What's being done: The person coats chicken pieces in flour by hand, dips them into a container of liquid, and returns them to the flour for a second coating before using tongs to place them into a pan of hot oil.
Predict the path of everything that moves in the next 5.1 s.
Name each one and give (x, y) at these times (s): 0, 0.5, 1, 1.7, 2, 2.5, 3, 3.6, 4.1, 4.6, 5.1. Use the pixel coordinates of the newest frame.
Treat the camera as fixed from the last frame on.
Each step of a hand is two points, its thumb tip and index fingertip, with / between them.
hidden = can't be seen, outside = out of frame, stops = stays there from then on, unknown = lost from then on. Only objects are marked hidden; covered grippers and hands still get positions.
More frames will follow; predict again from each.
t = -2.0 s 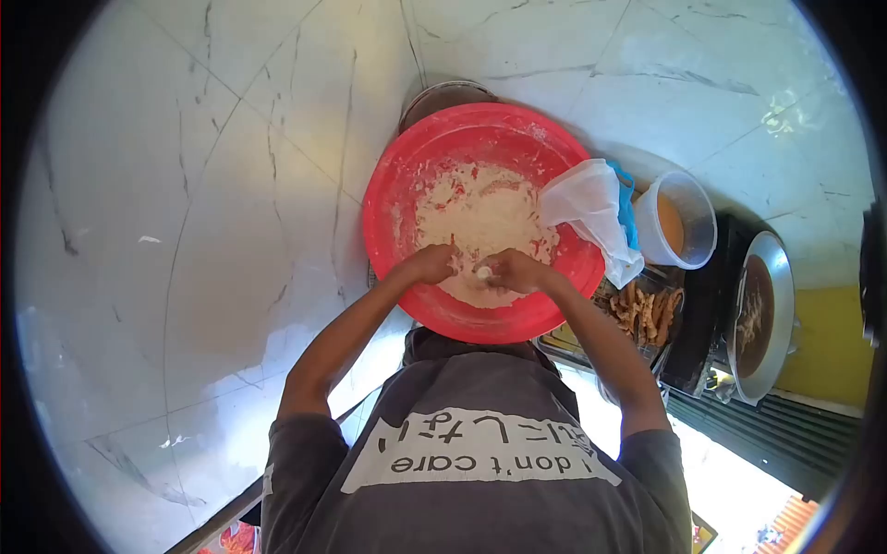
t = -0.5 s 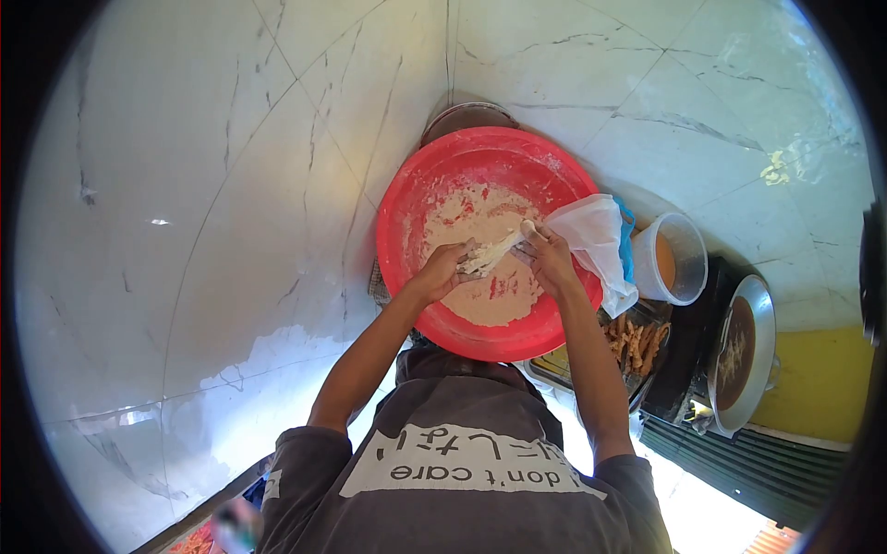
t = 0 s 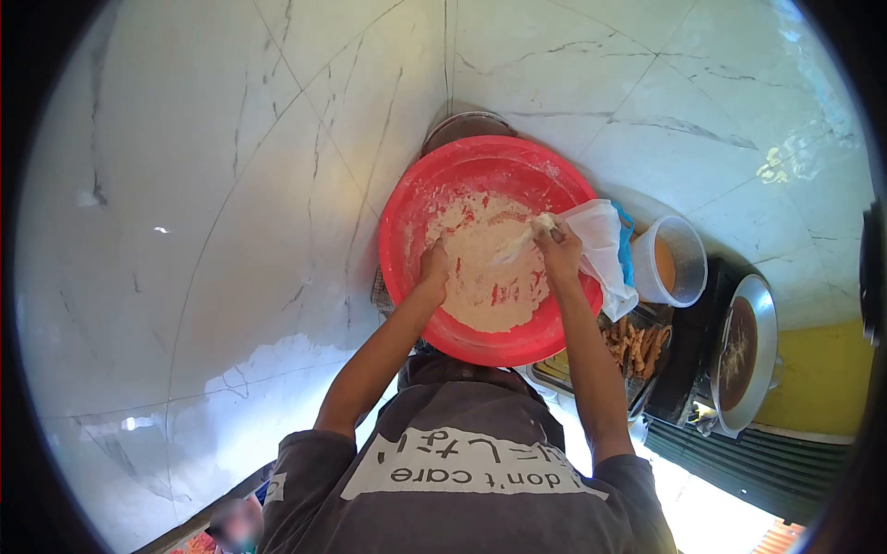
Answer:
flour-coated chicken foot: (521, 241) (517, 236) (501, 244) (531, 259) (629, 284) (786, 352) (746, 347) (744, 341) hidden hidden hidden
left hand: (448, 232)/(448, 241) (468, 239)/(448, 254) (453, 232)/(479, 244) (457, 259)/(468, 257) (487, 286)/(483, 278) (521, 310)/(514, 302) (527, 325)/(513, 310) (517, 326)/(506, 311) (505, 314)/(491, 300) (455, 288)/(445, 272) (553, 247)/(545, 219)
right hand: (531, 227)/(534, 218) (522, 229)/(535, 225) (543, 235)/(538, 226) (565, 258)/(567, 242) (641, 289)/(646, 270) (793, 347)/(798, 336) (747, 340)/(748, 337) (790, 311)/(791, 311) (744, 302)/(749, 292) (543, 306)/(545, 298) (622, 284)/(628, 277)

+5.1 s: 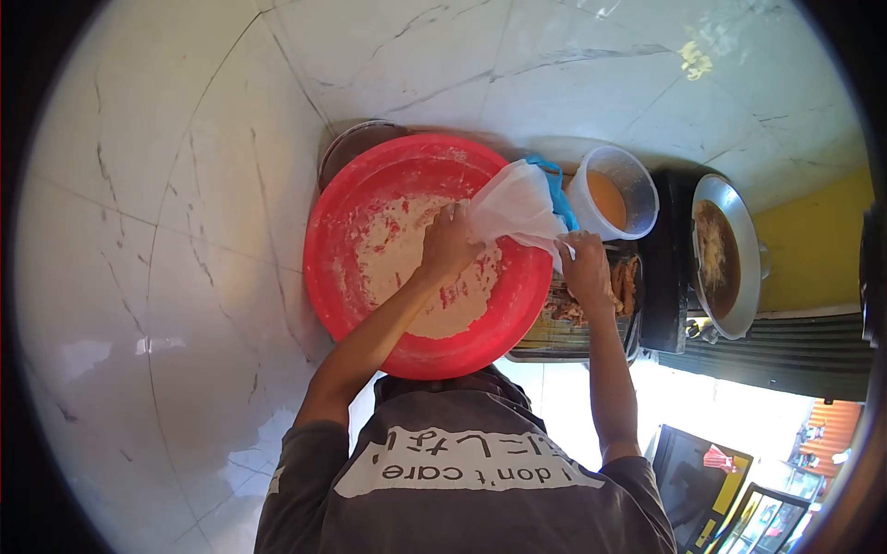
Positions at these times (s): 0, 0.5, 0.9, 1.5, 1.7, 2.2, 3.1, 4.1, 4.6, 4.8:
white plastic bag: (518, 208) (564, 180) (561, 195) (565, 211) (567, 214) (566, 211) (543, 197) (546, 212) (578, 221) (580, 221)
raw chicken foot: hidden hidden hidden hidden hidden hidden (564, 234) (424, 320) stops
left hand: (479, 233)/(461, 208) (544, 108)/(532, 106) (543, 128)/(535, 129) (600, 140)/(590, 152) (601, 152)/(594, 165) (599, 164)/(590, 153) (532, 137)/(511, 142) (553, 151)/(548, 156) (616, 186)/(605, 174) (621, 190)/(610, 179)
right hand: (564, 245)/(569, 235) (626, 172)/(625, 176) (636, 200)/(634, 189) (561, 229)/(552, 209) (557, 220)/(551, 201) (531, 213)/(530, 185) (602, 230)/(603, 216) (585, 224)/(574, 207) (545, 229)/(539, 202) (540, 223)/(539, 194)

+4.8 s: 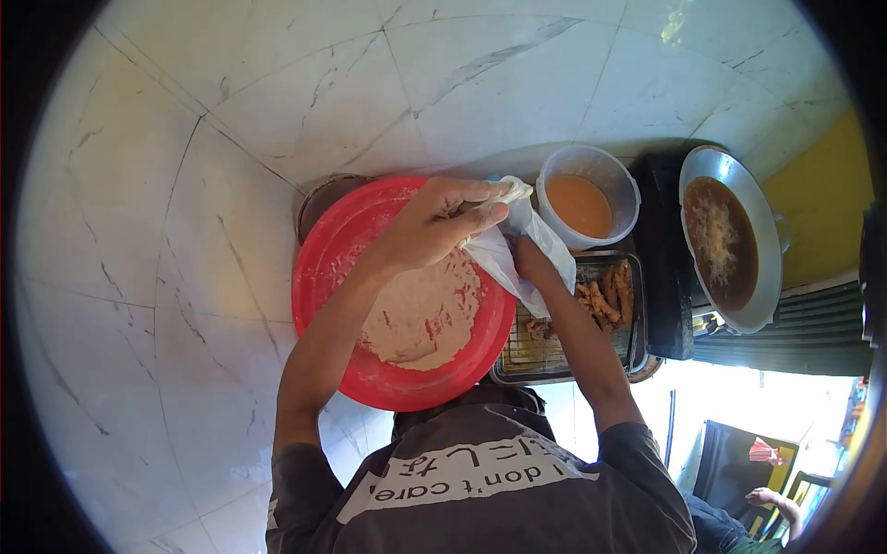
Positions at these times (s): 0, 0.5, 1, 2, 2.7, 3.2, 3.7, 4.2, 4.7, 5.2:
white plastic bag: (517, 242) (505, 241) (486, 236) (469, 231) (482, 248) (514, 260) (523, 270) (525, 270) (510, 241) (472, 214)
raw chicken foot: hidden hidden (517, 226) (415, 331) stops
raw chicken foot: hidden hidden hidden hidden hidden hidden hidden hidden (516, 228) (454, 285)
left hand: (506, 212)/(511, 197) (481, 202)/(487, 181) (416, 189)/(430, 182) (406, 205)/(411, 221) (429, 212)/(447, 205) (472, 228)/(492, 213) (494, 250)/(507, 242) (492, 250)/(510, 241) (472, 191)/(480, 175) (379, 263)/(391, 254)
right hand: (505, 244)/(499, 215) (520, 247)/(521, 241) (529, 235)/(529, 231) (448, 311)/(445, 300) (479, 251)/(470, 239) (515, 230)/(509, 211) (508, 242)/(517, 220) (510, 249)/(516, 225) (527, 240)/(540, 231) (476, 302)/(473, 283)

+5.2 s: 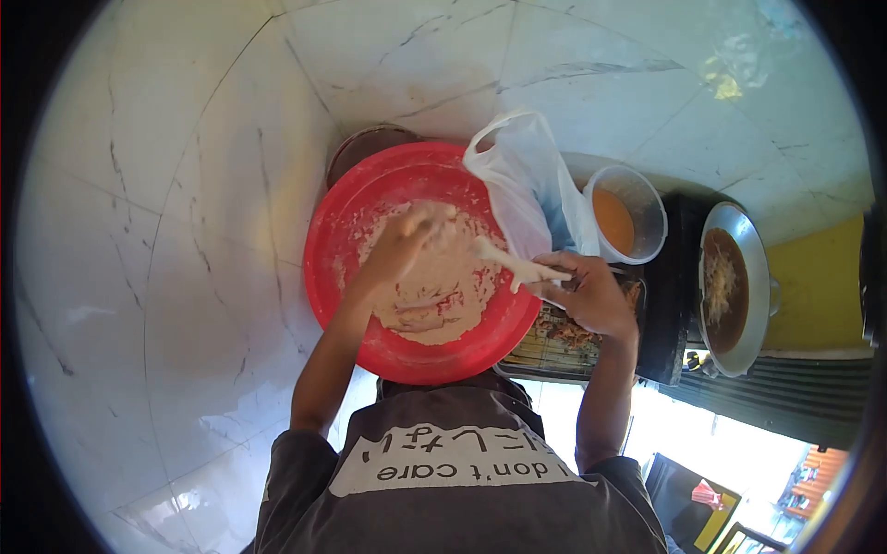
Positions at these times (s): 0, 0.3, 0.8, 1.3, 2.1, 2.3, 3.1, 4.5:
raw chicken foot: (517, 266) (439, 284) (423, 291) (410, 299) (418, 291) stops
left hand: (437, 225)/(445, 219) (403, 271)/(414, 270) (400, 289)/(397, 279) (391, 296)/(396, 289) (406, 298)/(404, 286) (406, 294)/(402, 288) (410, 292)/(401, 288) (386, 280)/(385, 267)
right hand: (536, 287)/(534, 268) (465, 298)/(465, 280) (450, 295)/(444, 281) (426, 301)/(420, 297) (437, 294)/(440, 288) (435, 295)/(440, 286) (433, 299)/(439, 291) (430, 272)/(424, 253)

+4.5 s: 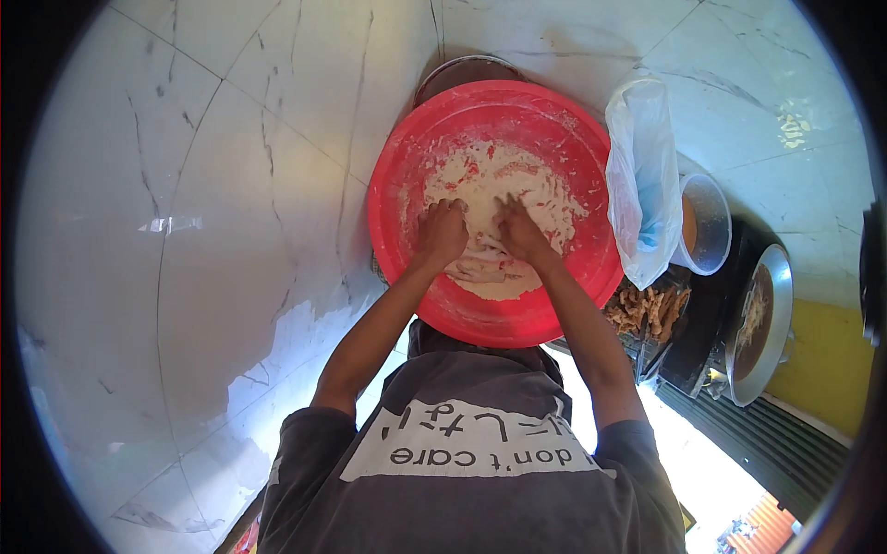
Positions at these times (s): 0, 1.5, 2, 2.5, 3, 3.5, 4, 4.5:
raw chicken foot: (481, 238) (493, 270) (498, 277) (499, 282) (501, 285) (499, 287) (500, 285) (492, 261)
left hand: (458, 221)/(459, 207) (486, 256)/(477, 259) (496, 296)/(500, 283) (490, 307)/(489, 282) (490, 314)/(491, 286) (495, 317)/(488, 294) (490, 316)/(487, 292) (487, 252)/(489, 229)
right hand: (503, 223)/(499, 201) (503, 255)/(510, 262) (500, 259)/(504, 260) (505, 262)/(505, 264) (501, 274)/(500, 274) (498, 272)/(505, 280) (503, 278)/(505, 280) (495, 254)/(492, 234)

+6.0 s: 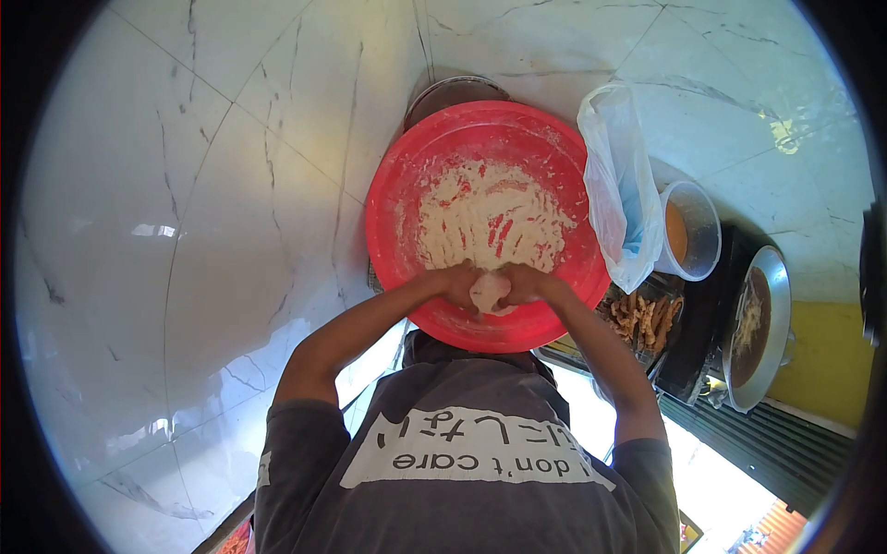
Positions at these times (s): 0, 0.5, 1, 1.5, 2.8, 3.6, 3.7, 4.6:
left hand: (478, 307)/(485, 272) (481, 317)/(484, 291) (483, 307)/(484, 286) (484, 302)/(483, 274) (473, 313)/(472, 292) (437, 239)/(431, 212) (437, 240)/(431, 213) (479, 313)/(471, 298)
right hand: (499, 304)/(497, 283) (496, 309)/(495, 291) (496, 300)/(495, 280) (499, 296)/(498, 273) (503, 309)/(504, 300) (463, 257)/(455, 236) (460, 237)/(457, 210) (498, 289)/(500, 291)

